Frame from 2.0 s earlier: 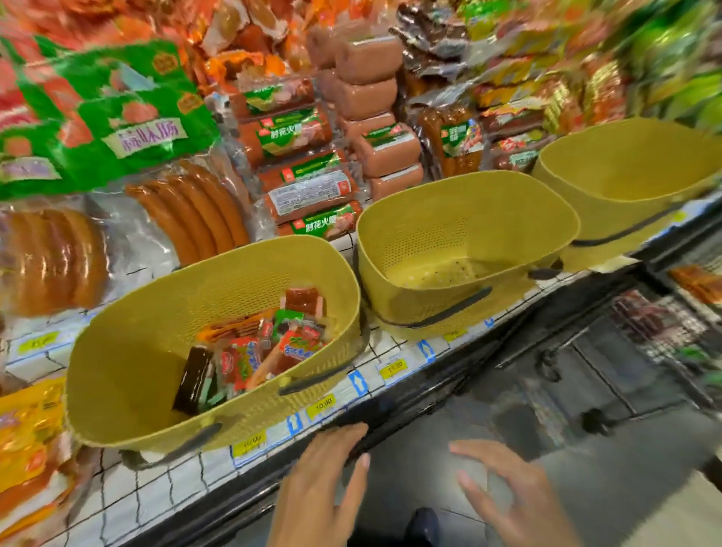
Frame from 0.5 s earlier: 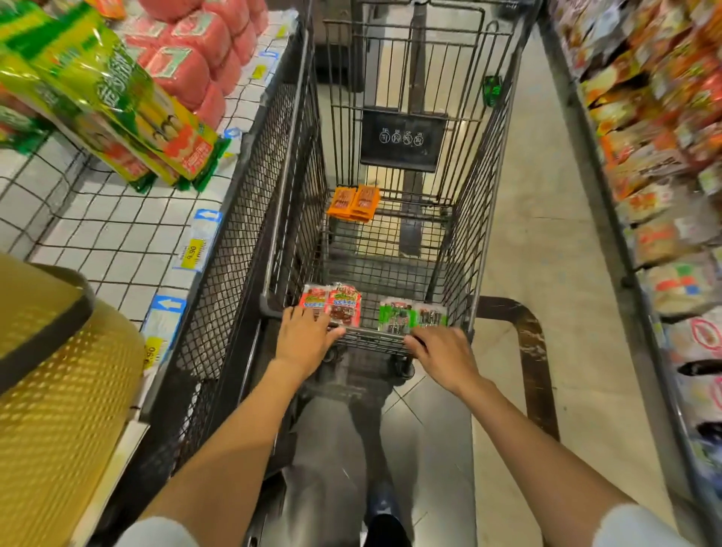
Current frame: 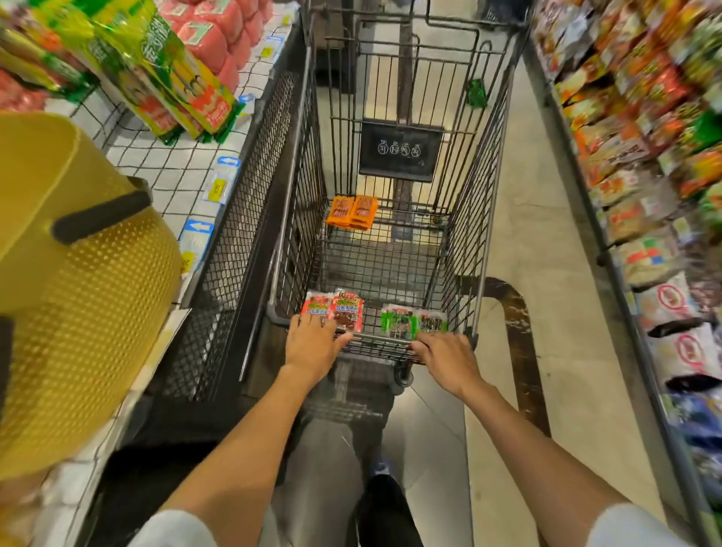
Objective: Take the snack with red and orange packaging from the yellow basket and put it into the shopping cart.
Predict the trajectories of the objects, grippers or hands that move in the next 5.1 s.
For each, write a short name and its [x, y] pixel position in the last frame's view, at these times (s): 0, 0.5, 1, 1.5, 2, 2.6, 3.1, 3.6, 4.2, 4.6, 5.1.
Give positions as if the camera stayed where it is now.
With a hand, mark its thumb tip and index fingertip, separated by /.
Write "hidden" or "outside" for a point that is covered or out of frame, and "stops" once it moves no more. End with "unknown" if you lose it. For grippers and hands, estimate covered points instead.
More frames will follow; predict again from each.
metal shopping cart: [389, 220] [409, 355] [438, 507] outside outside outside outside outside outside outside hidden
left hand: [348, 331]/[328, 324] [367, 445]/[344, 422] outside outside outside outside outside outside outside outside unknown
right hand: [414, 340]/[412, 342] [444, 450]/[440, 452] outside outside outside outside outside outside outside outside outside

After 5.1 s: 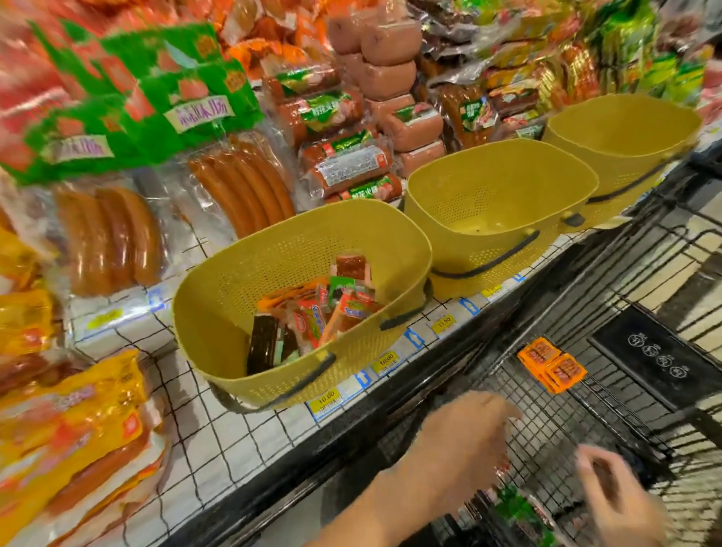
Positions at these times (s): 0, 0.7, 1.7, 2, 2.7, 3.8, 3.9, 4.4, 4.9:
red snack packets: [333, 314] [310, 314] [210, 292] [205, 307] [217, 259] [213, 287] [219, 290] [207, 294] [227, 282]
left hand: [494, 418]/[508, 403] [214, 266]/[220, 255] [206, 266]/[217, 263] [197, 284]/[209, 281] [175, 235]/[211, 228] [203, 267]/[213, 259] [206, 268]/[218, 260] [198, 273]/[217, 261] [231, 266]/[240, 255]
right hand: [567, 453]/[570, 452] [316, 301]/[272, 291] [258, 242]/[259, 247] [376, 316]/[332, 303] [241, 247]/[249, 251] [371, 284]/[359, 280] [380, 299]/[360, 286] [330, 219]/[317, 208] [237, 313]/[226, 305]

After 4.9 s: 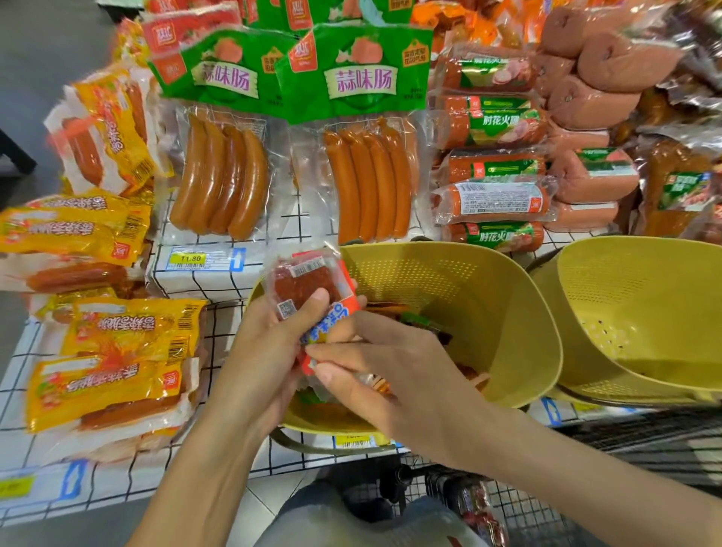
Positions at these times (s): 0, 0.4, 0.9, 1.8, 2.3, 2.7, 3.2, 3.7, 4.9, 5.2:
red snack packets: [316, 307] [310, 302] [233, 319] [225, 329] [226, 327] [229, 330] [230, 333] [249, 334] [408, 367] [545, 491]
orange snack packets: [389, 387] [389, 387] [410, 387] [418, 370] [438, 387] [439, 376] [434, 391] [437, 388] [713, 474] outside
left hand: [327, 292]/[340, 277] [338, 286]/[328, 266] [246, 306]/[247, 275] [236, 317]/[242, 289] [243, 316]/[245, 285] [245, 320]/[246, 290] [237, 320]/[241, 287] [256, 321]/[261, 290] [477, 412]/[479, 368] outside
right hand: [315, 369]/[306, 341] [336, 324]/[347, 328] [407, 364]/[388, 348] [435, 333]/[423, 328] [448, 357]/[427, 352] [451, 362]/[440, 364] [444, 403]/[438, 379] [449, 403]/[432, 380] [696, 482]/[619, 403] outside

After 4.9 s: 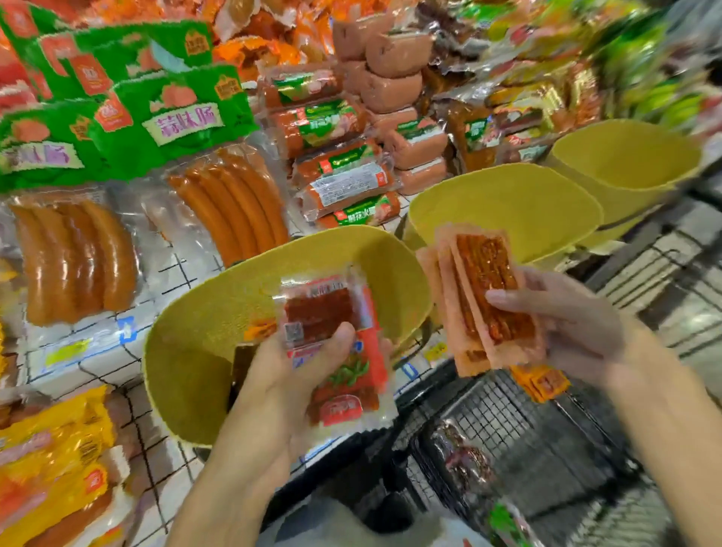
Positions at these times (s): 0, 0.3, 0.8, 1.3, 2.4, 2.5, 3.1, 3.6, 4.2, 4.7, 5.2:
red snack packets: [335, 352] [496, 401] [505, 413] [429, 454] [435, 450] [441, 450] [442, 443] stops
orange snack packets: [487, 299] outside outside [609, 527] [593, 520] [599, 513] [609, 394] [535, 359] stops
left hand: [352, 340]/[355, 312] [563, 408]/[558, 384] [547, 420]/[555, 416] [455, 450]/[454, 441] [457, 447]/[451, 419] [460, 444]/[460, 413] [582, 319]/[589, 286] [553, 313]/[566, 292] stops
right hand: [497, 313]/[455, 291] outside outside/[704, 523] [602, 523]/[600, 508] [590, 514]/[580, 500] [595, 510]/[586, 496] [594, 398]/[614, 382] [535, 356]/[532, 351] [514, 380]/[530, 352] [512, 362]/[516, 352] [517, 355]/[525, 348]

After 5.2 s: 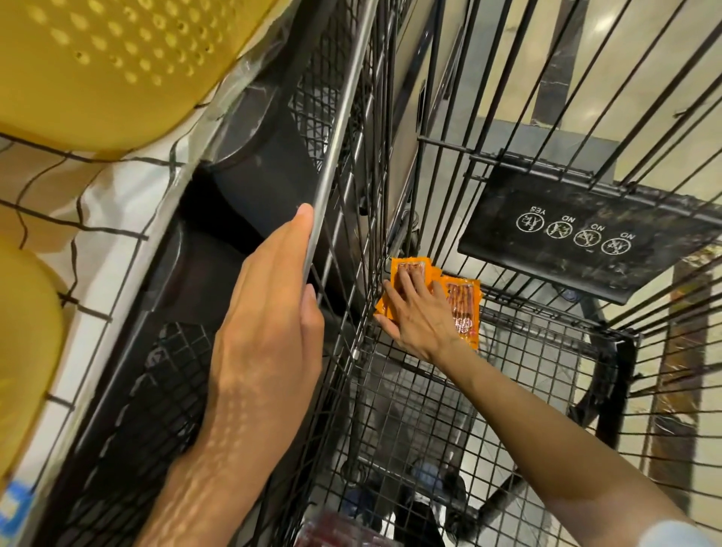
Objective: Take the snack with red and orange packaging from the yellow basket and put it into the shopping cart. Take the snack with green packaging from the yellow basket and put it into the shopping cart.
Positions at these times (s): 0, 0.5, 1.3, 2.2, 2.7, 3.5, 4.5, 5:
orange snack packets: [411, 293] [407, 311] [420, 295] [413, 295] stops
right hand: [375, 311]/[389, 277] [426, 308]/[384, 274] [406, 328]/[399, 284] [434, 344]/[443, 316] outside unknown

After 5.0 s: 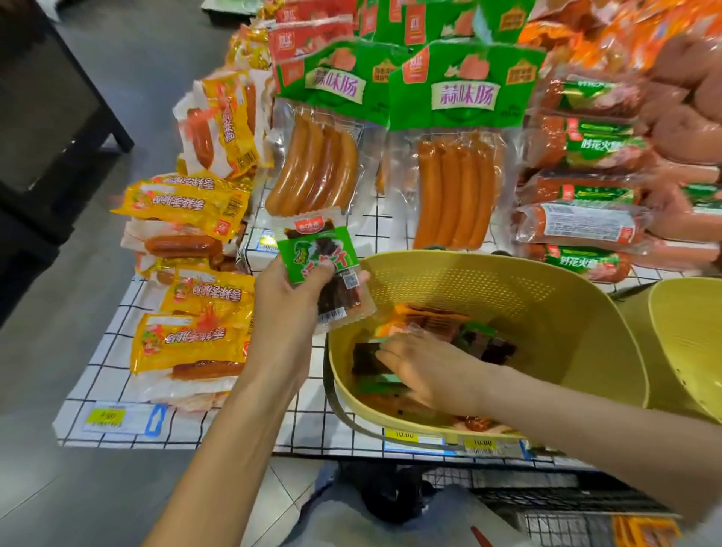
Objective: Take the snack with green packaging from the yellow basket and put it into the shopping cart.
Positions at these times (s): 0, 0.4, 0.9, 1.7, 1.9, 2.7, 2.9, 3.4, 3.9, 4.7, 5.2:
green snack packets: [325, 271] [320, 271] [331, 277] [324, 270] [327, 281] [319, 289] [324, 295] [369, 286] [302, 281] [387, 289] [324, 287]
left hand: [329, 259]/[336, 245] [326, 259]/[332, 243] [333, 267]/[338, 252] [331, 253]/[329, 232] [334, 261]/[332, 244] [321, 265]/[319, 249] [324, 269]/[320, 254] [344, 235]/[371, 241] [306, 264]/[289, 238] [367, 238]/[413, 264] [326, 258]/[327, 243]
right hand: [392, 383]/[376, 354] [421, 364]/[418, 371] [424, 359]/[446, 349] [394, 344]/[425, 343] [428, 318]/[431, 324] [391, 382]/[400, 334] [417, 347]/[418, 344] [389, 286]/[396, 300] [393, 383]/[417, 354] [367, 342]/[375, 326] [396, 370]/[411, 330]

